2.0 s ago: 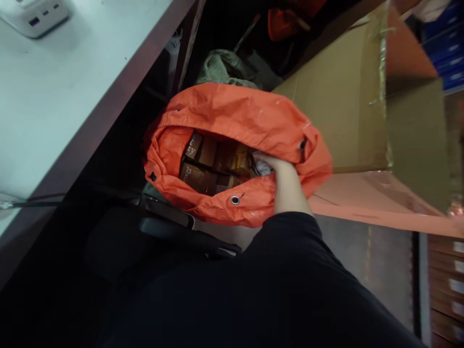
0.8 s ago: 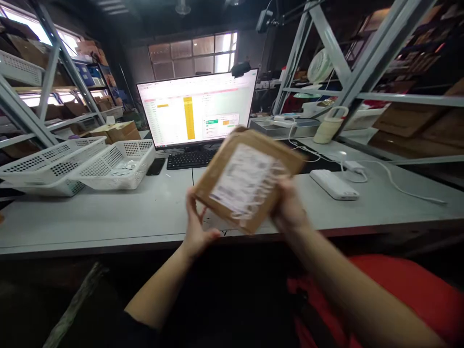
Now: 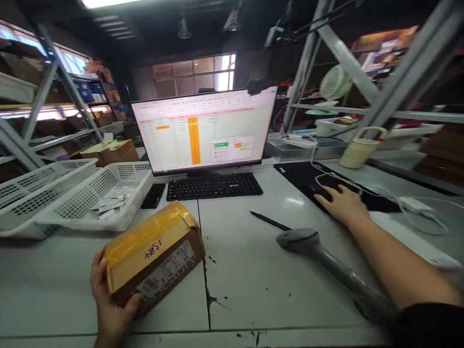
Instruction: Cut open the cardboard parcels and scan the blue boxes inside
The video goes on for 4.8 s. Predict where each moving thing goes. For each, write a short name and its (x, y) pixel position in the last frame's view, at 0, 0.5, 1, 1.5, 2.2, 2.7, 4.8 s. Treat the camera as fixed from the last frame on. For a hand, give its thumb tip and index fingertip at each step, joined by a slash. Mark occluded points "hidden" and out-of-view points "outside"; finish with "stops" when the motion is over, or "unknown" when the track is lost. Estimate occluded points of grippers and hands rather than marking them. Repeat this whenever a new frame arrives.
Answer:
cardboard parcel with yellow tape and Beauty print: (155, 259) (157, 256) (157, 257) (156, 257) (156, 247) (156, 249) (144, 251)
gray barcode scanner: (330, 263) (330, 263) (330, 263) (330, 263) (330, 263) (278, 271) (263, 270)
black computer mouse: (334, 196) (313, 189) (310, 190) stops
left hand: (138, 282)/(104, 259) (136, 288)/(97, 256) (135, 289)/(97, 258) (136, 290)/(97, 258) (138, 275)/(110, 242) (120, 273)/(104, 230) (118, 265)/(95, 244)
right hand: (311, 192)/(318, 187) (304, 187)/(310, 182) (302, 188)/(300, 184) (302, 188)/(301, 184) (309, 209)/(304, 199) (273, 290)/(256, 244) (245, 198)/(242, 192)

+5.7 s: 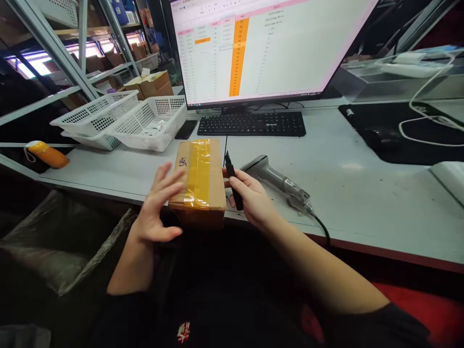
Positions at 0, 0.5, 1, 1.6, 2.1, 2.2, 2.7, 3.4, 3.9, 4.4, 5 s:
cardboard parcel with yellow tape and Beauty print: (199, 182) (212, 174) (214, 173) (216, 173) (209, 169) (208, 173) (208, 167) (218, 165) (220, 166) (217, 170) (207, 166)
black utility knife: (233, 181) (244, 201) (230, 204) (253, 194) (240, 206) (243, 185) (245, 128) (242, 196) (271, 191) (258, 184) (248, 150)
left hand: (174, 207)/(170, 165) (203, 190)/(211, 178) (208, 190)/(216, 179) (209, 188)/(217, 183) (171, 147)/(179, 143) (169, 168)/(175, 162) (206, 184)/(205, 167) (211, 183)/(216, 166) (219, 182)/(222, 167) (192, 173)/(190, 161) (201, 176)/(198, 164)
right hand: (224, 175)/(217, 169) (243, 207)/(235, 191) (243, 213)/(226, 201) (258, 204)/(249, 189) (242, 197)/(231, 200) (243, 170)/(232, 178) (240, 133)/(231, 127) (236, 196)/(220, 188) (264, 188)/(257, 176) (259, 168)/(251, 167) (207, 156)/(205, 158)

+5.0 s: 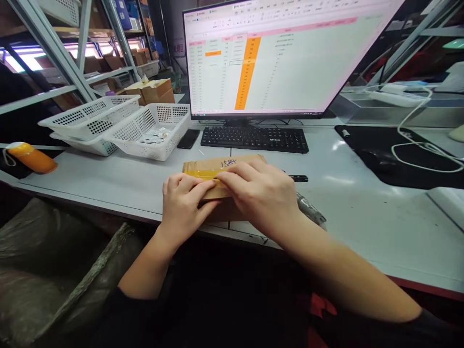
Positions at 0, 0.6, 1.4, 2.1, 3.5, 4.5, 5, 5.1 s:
cardboard parcel with yellow tape and Beauty print: (221, 184) (218, 183) (219, 184) (227, 187) (225, 185) (219, 199) (204, 193) (172, 180)
black utility knife: (290, 178) (269, 177) (261, 180) (419, 178) (369, 215) stops
light blue box: hidden hidden hidden hidden hidden (212, 187) (202, 168) (193, 104)
left hand: (214, 195)/(213, 182) (214, 195)/(213, 183) (215, 195)/(212, 185) (216, 197)/(212, 182) (212, 146)/(231, 134) (223, 220)/(210, 196) (190, 222)/(178, 205) (164, 215)/(149, 202)
right hand: (227, 175)/(221, 176) (222, 177)/(223, 187) (217, 178)/(216, 186) (315, 170)/(306, 174) (236, 183)/(227, 176) (263, 161)/(241, 151) (230, 164)/(197, 137) (241, 127)/(215, 85)

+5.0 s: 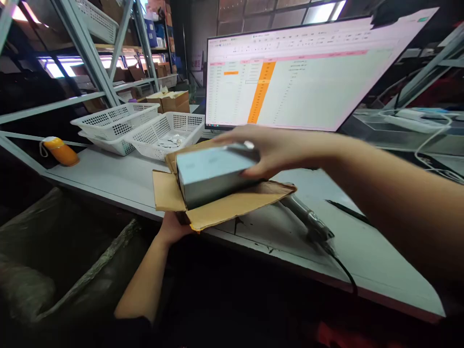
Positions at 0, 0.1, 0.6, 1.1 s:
cardboard parcel with yellow tape and Beauty print: (214, 196) (186, 182) (110, 171) (119, 160)
gray barcode scanner: (303, 213) (303, 213) (303, 213) (291, 209)
light blue box: (216, 172) (215, 116) (218, 192) (222, 199)
left hand: (199, 222)/(188, 206) (176, 213)/(162, 200) (131, 195)/(91, 190) (139, 191)/(103, 184)
right hand: (243, 170)/(215, 144) (257, 138)/(236, 102) (236, 178)/(228, 183) (280, 194)/(281, 184)

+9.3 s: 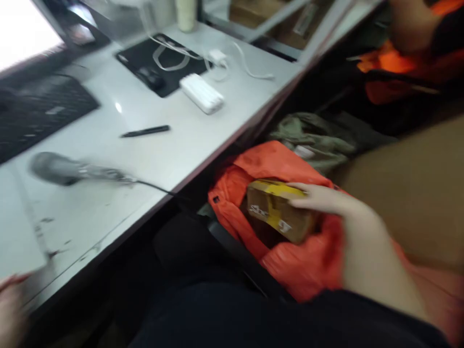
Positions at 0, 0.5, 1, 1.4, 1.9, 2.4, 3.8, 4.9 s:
cardboard parcel with blue-and-white label: (230, 213) outside outside outside outside outside outside outside
gray barcode scanner: (76, 170) (82, 167) (89, 164) outside outside (64, 177) stops
black utility knife: (146, 131) (146, 131) (146, 131) (146, 131) (146, 131) (146, 131) outside outside

